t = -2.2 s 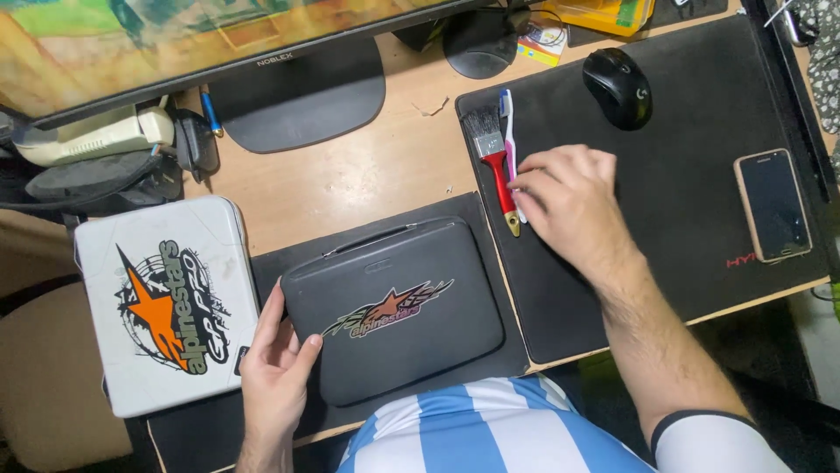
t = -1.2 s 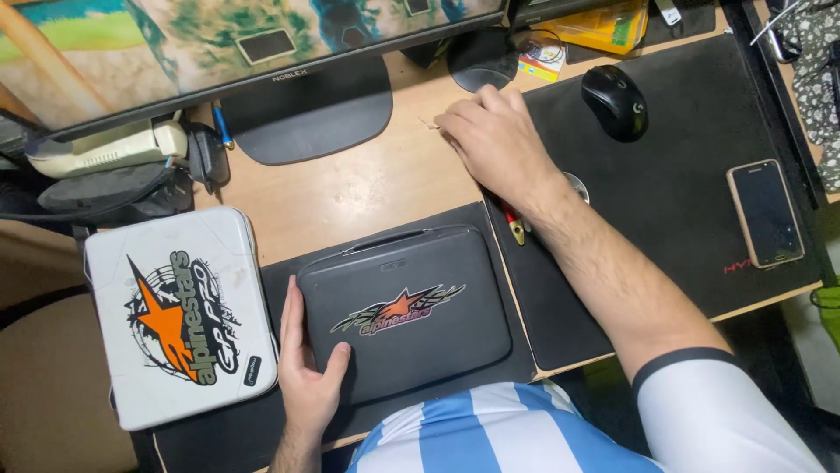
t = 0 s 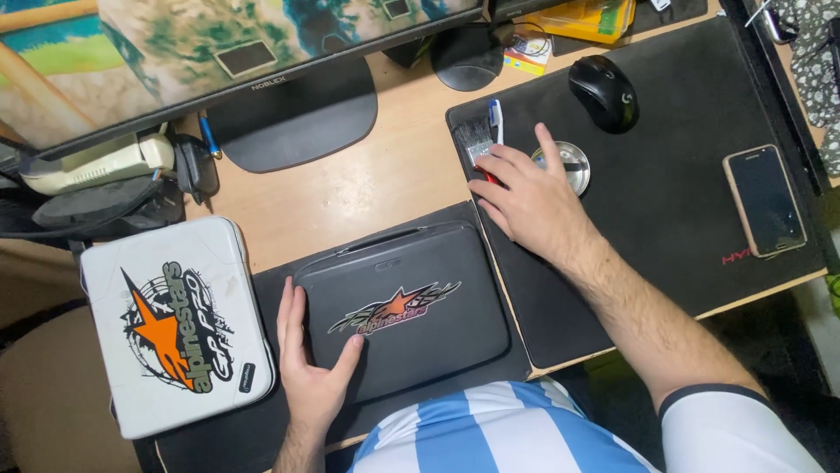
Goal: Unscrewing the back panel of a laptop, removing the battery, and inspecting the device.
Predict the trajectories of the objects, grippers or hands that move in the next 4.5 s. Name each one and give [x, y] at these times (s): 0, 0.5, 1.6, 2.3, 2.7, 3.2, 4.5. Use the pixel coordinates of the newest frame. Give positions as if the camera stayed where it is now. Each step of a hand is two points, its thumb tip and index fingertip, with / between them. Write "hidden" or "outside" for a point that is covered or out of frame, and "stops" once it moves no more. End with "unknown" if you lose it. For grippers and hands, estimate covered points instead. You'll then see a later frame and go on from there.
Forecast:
dark gray netbook with white interior and no keyboard: [402, 313] [432, 289] [431, 293] [413, 241] [423, 235] [447, 229] [447, 229]
white netbook with orange star sticker and black keyboard: [177, 326] [177, 326] [177, 326] [177, 326] [177, 326] [177, 326] [249, 371]
left hand: [354, 334]/[300, 289] [394, 335]/[348, 268] [372, 390]/[381, 313] [274, 168]/[296, 148] [297, 180]/[328, 161] [321, 274]/[277, 249] outside/[246, 423]
right hand: [485, 199]/[475, 187] [520, 254]/[515, 234] [522, 340]/[534, 290] [517, 339]/[526, 272] [524, 339]/[528, 279] [491, 349]/[481, 303] [379, 388]/[361, 372]

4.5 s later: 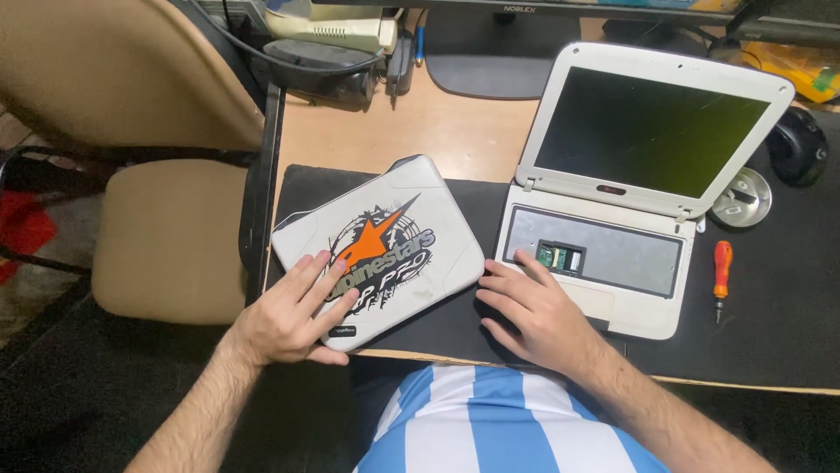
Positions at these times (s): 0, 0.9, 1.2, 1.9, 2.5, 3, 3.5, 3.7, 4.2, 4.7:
white netbook with orange star sticker and black keyboard: [378, 254] [347, 209] [360, 205] [371, 197] stops
left hand: [350, 372]/[362, 294] [214, 188]/[240, 172] [246, 190]/[236, 184] [531, 302]/[530, 254] [476, 285]/[483, 266] [413, 298]/[382, 256] [406, 287]/[375, 252] [399, 286]/[371, 253] [398, 283]/[354, 254] [399, 284]/[352, 254]
right hand: [485, 318]/[478, 295] [463, 312]/[464, 281] [463, 320]/[463, 290] [555, 289]/[563, 249] [653, 291]/[650, 284] [447, 298]/[437, 259] [410, 299]/[406, 244] [407, 304]/[400, 257] [397, 306]/[399, 262] [398, 304]/[394, 253]

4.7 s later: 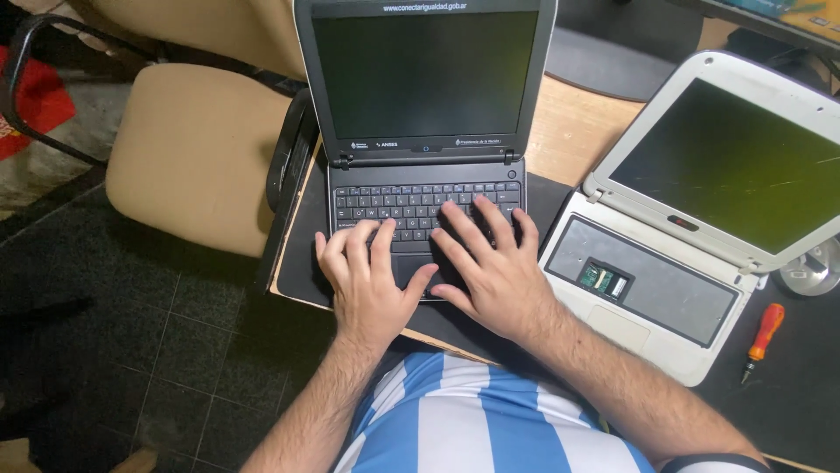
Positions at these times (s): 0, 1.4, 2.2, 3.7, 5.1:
dark gray netbook with white interior and no keyboard: [677, 235] [677, 235] [677, 235] [677, 235] [696, 247]
white netbook with orange star sticker and black keyboard: [425, 168] [425, 168] [425, 168] [435, 232] [448, 231]
left hand: [435, 268]/[392, 224] [436, 264]/[399, 218] [415, 251]/[385, 213] [350, 311]/[355, 308] [680, 140]/[720, 115]
right hand: [430, 289]/[437, 233] [426, 290]/[442, 249] [452, 273]/[466, 198] [528, 306]/[516, 304] outside

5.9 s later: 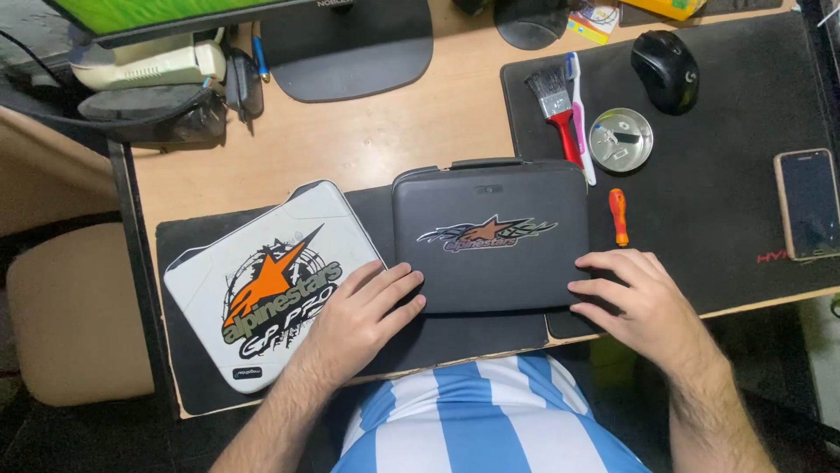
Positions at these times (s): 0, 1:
left hand: [404, 301]/[418, 301] [390, 307]/[357, 256]
right hand: [574, 311]/[574, 290] [465, 293]/[457, 241]

